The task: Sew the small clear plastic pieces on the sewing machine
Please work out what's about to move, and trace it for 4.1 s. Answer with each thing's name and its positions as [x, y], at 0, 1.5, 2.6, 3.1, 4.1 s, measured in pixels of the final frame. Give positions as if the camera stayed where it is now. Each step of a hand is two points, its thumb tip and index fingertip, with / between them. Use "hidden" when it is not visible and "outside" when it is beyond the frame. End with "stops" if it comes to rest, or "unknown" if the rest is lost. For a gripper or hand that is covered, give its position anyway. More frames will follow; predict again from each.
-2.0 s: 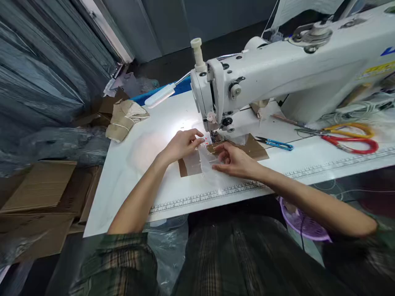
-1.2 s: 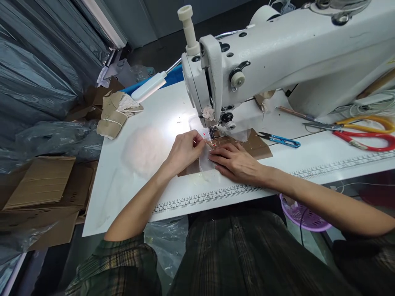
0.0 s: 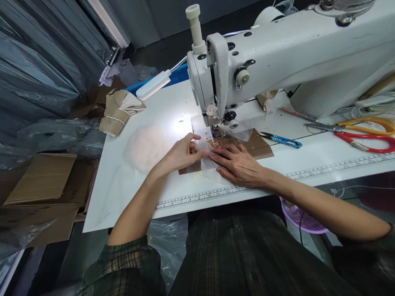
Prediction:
small translucent piece: [210, 163] [203, 156] [202, 154] stops
left hand: [211, 152]/[204, 142] [207, 178]/[208, 180] [208, 177]/[210, 176] stops
right hand: [217, 170]/[208, 157] [218, 149]/[208, 148] [221, 152]/[209, 149] [220, 152]/[208, 147] [223, 153]/[211, 152]

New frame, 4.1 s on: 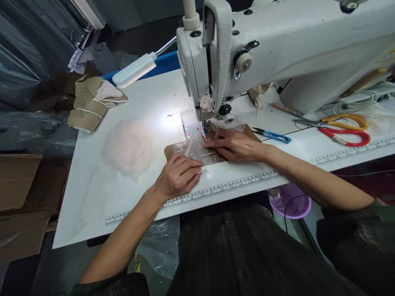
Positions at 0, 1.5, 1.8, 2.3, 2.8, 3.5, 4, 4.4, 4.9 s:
small translucent piece: [196, 150] [197, 150] [198, 149] [200, 151] [201, 151] [202, 150] [203, 150] stops
left hand: [200, 173]/[202, 173] [200, 172]/[204, 171] [198, 170]/[203, 168] [202, 169]/[204, 165] [203, 159]/[206, 151] [203, 158]/[207, 149] [204, 156]/[206, 147] [205, 157]/[204, 158] [206, 155]/[206, 157]
right hand: [216, 150]/[203, 149] [221, 153]/[206, 150] [226, 149]/[213, 149] [221, 167]/[209, 164] [221, 168]/[208, 164] [222, 168]/[209, 163] [221, 158]/[208, 154] stops

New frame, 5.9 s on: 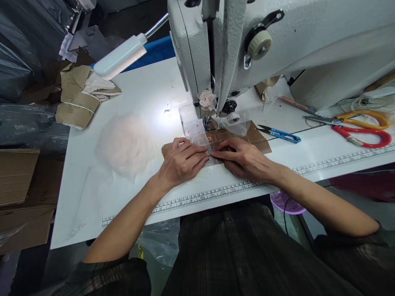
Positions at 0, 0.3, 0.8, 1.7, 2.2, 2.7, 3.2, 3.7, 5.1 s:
left hand: [206, 157]/[207, 158] [207, 158]/[206, 159] [203, 147]/[202, 146] [202, 138]/[203, 128] [201, 138]/[200, 125] [202, 139]/[201, 126] [201, 139]/[204, 127] [203, 140]/[203, 127] [202, 140]/[203, 139]
right hand: [225, 160]/[210, 155] [225, 156]/[211, 150] [221, 159]/[208, 154] [219, 148]/[207, 143] [217, 147]/[208, 141] [217, 147]/[209, 142] stops

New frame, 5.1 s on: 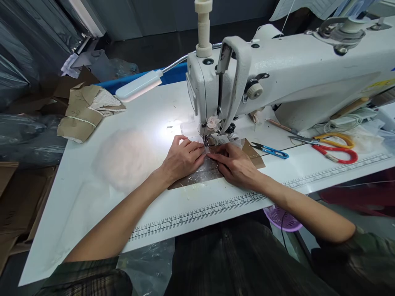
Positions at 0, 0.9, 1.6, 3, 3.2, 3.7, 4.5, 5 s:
small translucent piece: [204, 158] [205, 157] [206, 153] [204, 152] [204, 152] [203, 152] [202, 148] [201, 146]
left hand: [204, 155]/[204, 154] [205, 150]/[205, 147] [204, 160]/[204, 157] [207, 167]/[208, 167] [207, 167]/[208, 168] [206, 168]/[207, 170] [206, 173]/[208, 165] [207, 170]/[207, 157]
right hand: [220, 163]/[207, 156] [219, 161]/[209, 151] [225, 157]/[215, 148] [220, 154]/[206, 151] [220, 153]/[206, 151] [220, 155]/[207, 154] [216, 156]/[208, 150] [216, 157]/[206, 152]

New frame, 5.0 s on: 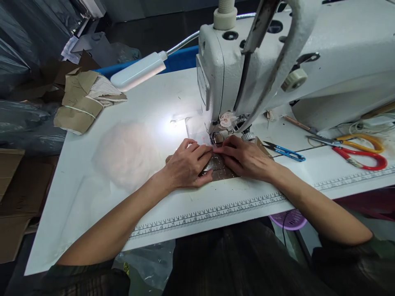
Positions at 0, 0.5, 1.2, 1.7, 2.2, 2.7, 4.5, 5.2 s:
small translucent piece: [207, 143] [206, 142] [204, 137] [202, 129] [198, 132] [177, 119] hidden hidden
small translucent piece: hidden hidden hidden hidden hidden hidden [240, 134] [232, 224]
left hand: [213, 170]/[213, 156] [211, 168]/[212, 150] [214, 166]/[211, 142] [215, 159]/[213, 132] [192, 129]/[202, 129] [172, 126]/[179, 115] unknown
right hand: [223, 157]/[213, 150] [223, 156]/[212, 149] [229, 138]/[225, 138] [228, 147]/[225, 138] [231, 140]/[228, 140] [228, 148]/[223, 149] [235, 147]/[227, 142] [240, 271]/[233, 261]

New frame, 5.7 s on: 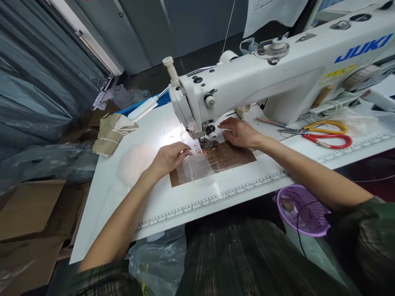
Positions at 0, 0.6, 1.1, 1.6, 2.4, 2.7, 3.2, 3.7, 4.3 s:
left hand: [191, 154]/[189, 153] [205, 178]/[202, 173] [200, 174]/[200, 174] [199, 173]/[199, 175] [206, 181]/[201, 168] [204, 181]/[207, 181] [204, 181]/[205, 175] [197, 174]/[197, 174] [209, 185]/[203, 174]
right hand: [225, 134]/[217, 131] [218, 153]/[211, 155] [208, 158]/[198, 158] [210, 159]/[199, 159] [206, 174]/[207, 174] [210, 158]/[202, 158] [209, 161]/[201, 160] [209, 160]/[200, 158] [209, 161]/[200, 157]

